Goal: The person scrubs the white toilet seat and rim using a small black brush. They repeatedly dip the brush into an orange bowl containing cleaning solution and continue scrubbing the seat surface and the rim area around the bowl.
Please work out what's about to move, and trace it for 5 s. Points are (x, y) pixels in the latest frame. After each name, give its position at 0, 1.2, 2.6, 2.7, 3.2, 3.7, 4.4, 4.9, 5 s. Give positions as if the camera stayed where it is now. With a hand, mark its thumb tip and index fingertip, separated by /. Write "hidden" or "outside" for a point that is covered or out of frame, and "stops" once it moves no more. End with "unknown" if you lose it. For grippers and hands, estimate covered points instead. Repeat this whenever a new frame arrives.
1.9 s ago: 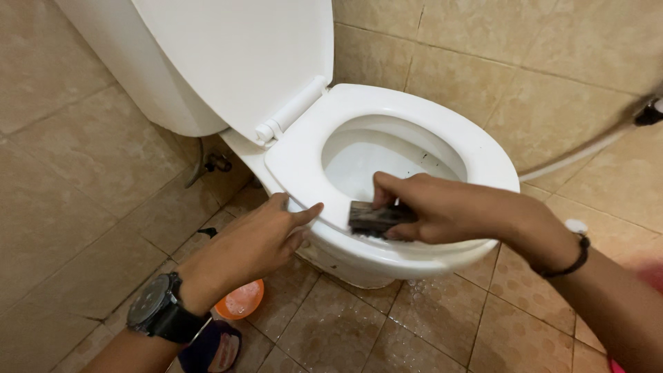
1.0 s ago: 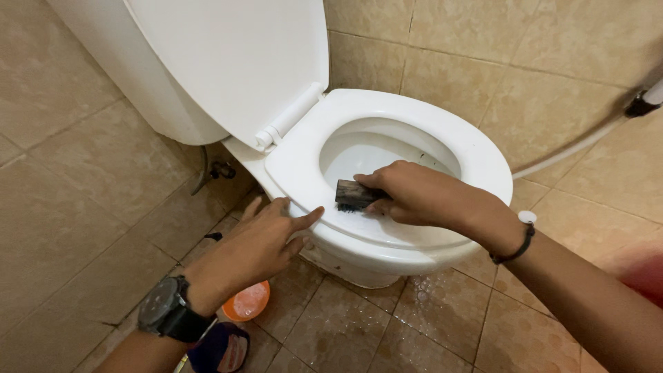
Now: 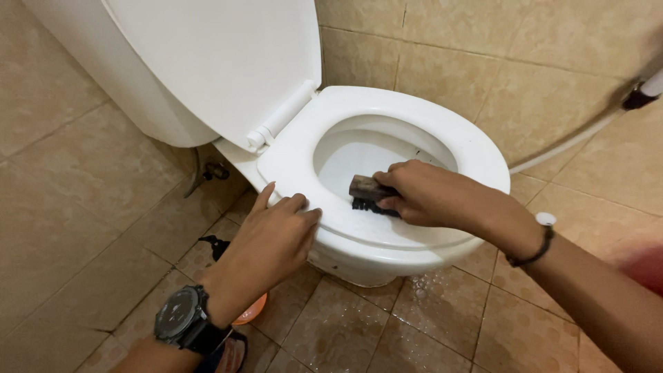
small black scrub brush: (373, 194) (349, 211) (372, 220) (387, 211) (376, 205) (372, 198) (400, 201) (418, 220) (403, 212)
left hand: (312, 231)/(315, 226) (295, 236)/(296, 231) (309, 230)/(319, 219) (309, 233)/(321, 221) (313, 227)/(324, 218) stops
right hand: (381, 211)/(378, 195) (356, 229)/(346, 198) (378, 239)/(364, 210) (388, 231)/(376, 200) (382, 223)/(370, 196) (377, 217)/(371, 193) (401, 220)/(391, 194) (422, 240)/(407, 207) (408, 233)/(394, 202)

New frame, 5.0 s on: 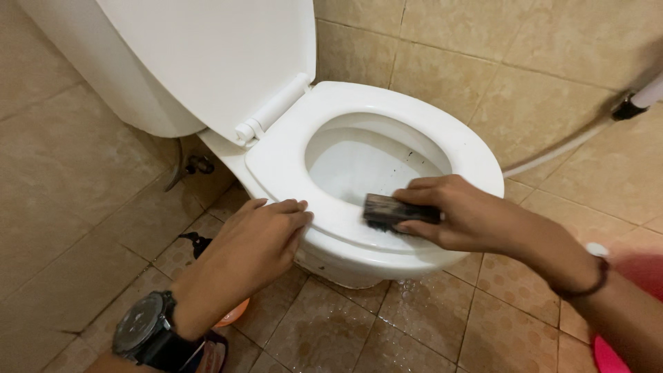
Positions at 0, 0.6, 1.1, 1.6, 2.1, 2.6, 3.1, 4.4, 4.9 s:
small black scrub brush: (396, 212) (388, 216) (402, 217) (398, 233) (387, 230) (371, 223) (381, 213) (381, 197) (383, 198)
right hand: (400, 234)/(386, 202) (392, 235)/(380, 202) (404, 238)/(392, 208) (406, 252)/(389, 230) (395, 247)/(378, 224) (378, 244)/(366, 216) (384, 232)/(373, 207) (385, 218)/(386, 201) (390, 215)/(394, 202)

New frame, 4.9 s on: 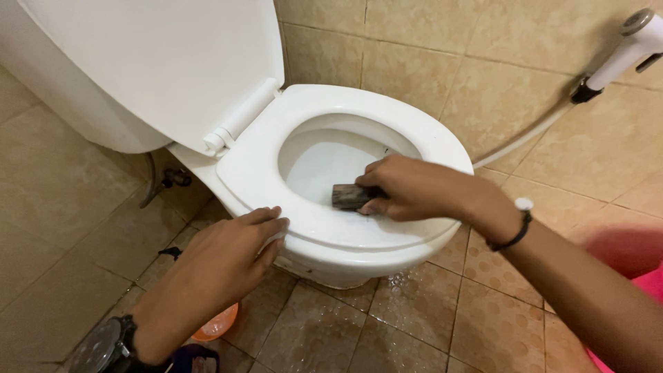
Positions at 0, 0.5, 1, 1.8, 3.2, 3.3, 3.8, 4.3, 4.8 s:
small black scrub brush: (358, 197) (340, 200) (350, 200) (367, 219) (413, 208) (429, 199) (430, 205) (412, 211) (402, 207)
left hand: (278, 243)/(284, 227) (276, 242)/(284, 225) (281, 243)/(288, 224) (280, 243)/(287, 224) (347, 262)/(337, 230) (350, 254)/(341, 227) (351, 253)/(333, 224) (352, 250)/(342, 220) (351, 257)/(336, 218)
right hand: (366, 214)/(370, 200) (342, 213)/(341, 195) (353, 218)/(356, 204) (381, 236)/(369, 218) (415, 222)/(400, 185) (424, 213)/(414, 179) (434, 212)/(424, 181) (420, 228)/(404, 192) (411, 220)/(390, 189)

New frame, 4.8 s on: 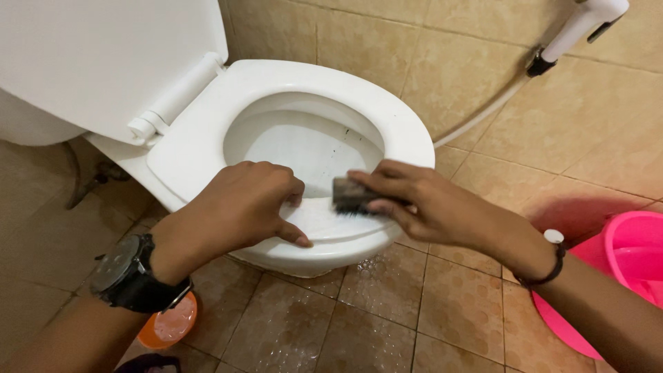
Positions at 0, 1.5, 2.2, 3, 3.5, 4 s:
small black scrub brush: (360, 196) (388, 218) (407, 179) (405, 154) (422, 161) (389, 164)
left hand: (307, 255)/(290, 213) (309, 251)/(294, 210) (310, 253)/(293, 211) (311, 253)/(293, 213) (347, 224)/(319, 203) (358, 135)/(346, 128)
right hand: (371, 209)/(347, 176) (404, 229)/(370, 201) (413, 194)/(395, 157) (408, 167)/(399, 134) (424, 171)/(411, 140) (396, 174)/(379, 147)

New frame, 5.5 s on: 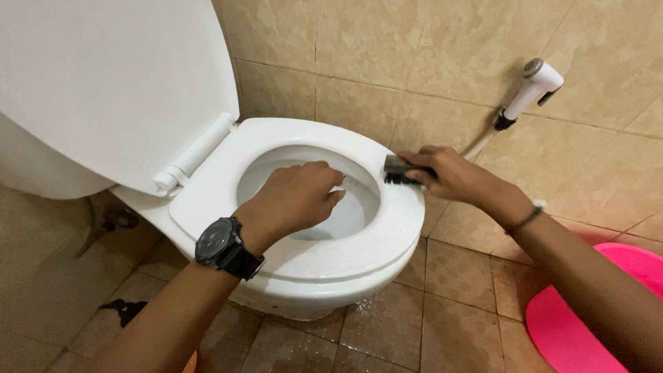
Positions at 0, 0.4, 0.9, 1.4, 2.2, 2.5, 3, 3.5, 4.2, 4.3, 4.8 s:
small black scrub brush: (406, 171) (377, 180) (396, 188) (401, 184) (397, 193) (393, 180) (396, 190) (394, 164) (384, 176) (385, 172) (384, 206)
left hand: (340, 195)/(334, 190) (333, 197)/(327, 192) (327, 202)/(320, 201) (325, 205)/(321, 202) (323, 214)/(319, 211) (323, 217)/(320, 213) (322, 221)/(318, 217) (321, 222)/(315, 219) stops
right hand: (409, 178)/(397, 155) (384, 186)/(371, 165) (400, 195)/(383, 173) (403, 193)/(390, 170) (401, 202)/(388, 178) (396, 187)/(387, 164) (400, 200)/(387, 174) (397, 173)/(388, 150) (387, 188)/(377, 162) (389, 184)/(379, 159) (391, 220)/(375, 192)

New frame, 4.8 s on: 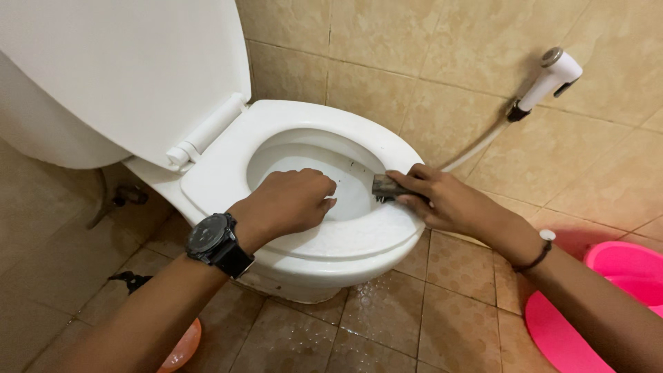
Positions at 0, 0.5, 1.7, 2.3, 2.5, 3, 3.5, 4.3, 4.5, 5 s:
small black scrub brush: (395, 189) (404, 172) (398, 187) (394, 198) (405, 192) (397, 206) (386, 204) (392, 217) (401, 211) (400, 226)
left hand: (328, 203)/(323, 202) (330, 206)/(325, 205) (340, 212)/(331, 213) (364, 235)/(354, 213) (364, 252)/(352, 221) (357, 264)/(353, 224) (350, 263)/(351, 225) (343, 265)/(347, 226) stops
right hand: (401, 203)/(386, 174) (405, 183)/(397, 158) (402, 196)/(393, 170) (400, 208)/(385, 180) (409, 202)/(392, 173) (404, 217)/(387, 186) (395, 218)/(378, 191) (402, 228)/(379, 198) (411, 222)/(389, 193) (415, 237)/(390, 210)

